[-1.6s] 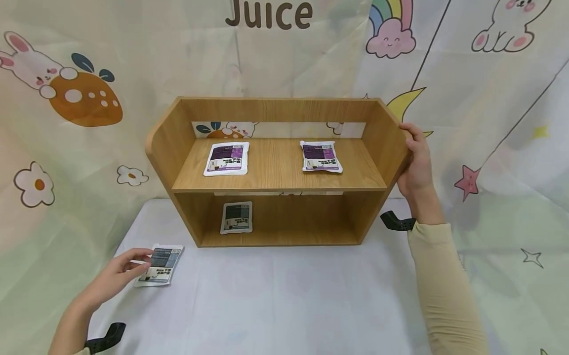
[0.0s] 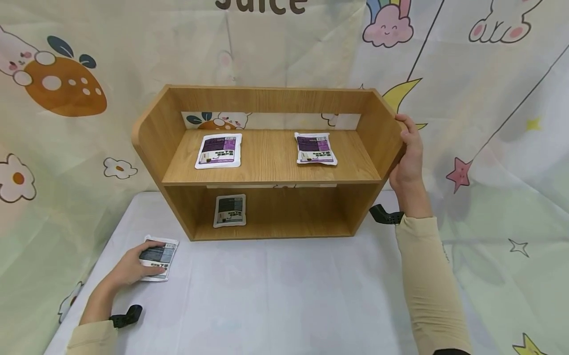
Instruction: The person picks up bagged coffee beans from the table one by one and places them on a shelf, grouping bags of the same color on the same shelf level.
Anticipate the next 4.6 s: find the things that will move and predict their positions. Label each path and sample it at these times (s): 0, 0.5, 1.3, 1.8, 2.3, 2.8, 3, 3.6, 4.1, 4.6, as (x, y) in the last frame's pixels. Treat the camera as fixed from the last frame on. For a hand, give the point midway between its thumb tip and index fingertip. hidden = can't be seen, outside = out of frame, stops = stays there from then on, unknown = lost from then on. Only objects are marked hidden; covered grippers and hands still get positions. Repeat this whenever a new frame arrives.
gray and white coffee bean bag: (157, 258) (182, 259) (243, 246) (268, 233) (293, 219) (304, 209) (302, 205) (305, 204) (308, 207) (314, 210)
left hand: (165, 259) (190, 258) (250, 246) (276, 232) (300, 219) (311, 208) (309, 204) (312, 202) (314, 205) (320, 210)

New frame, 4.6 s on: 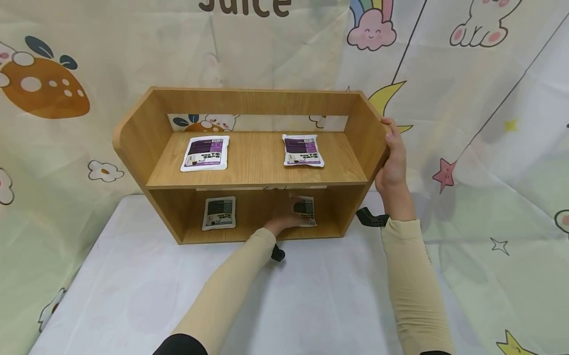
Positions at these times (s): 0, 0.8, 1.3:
left hand: (310, 211) (303, 208) (289, 216)

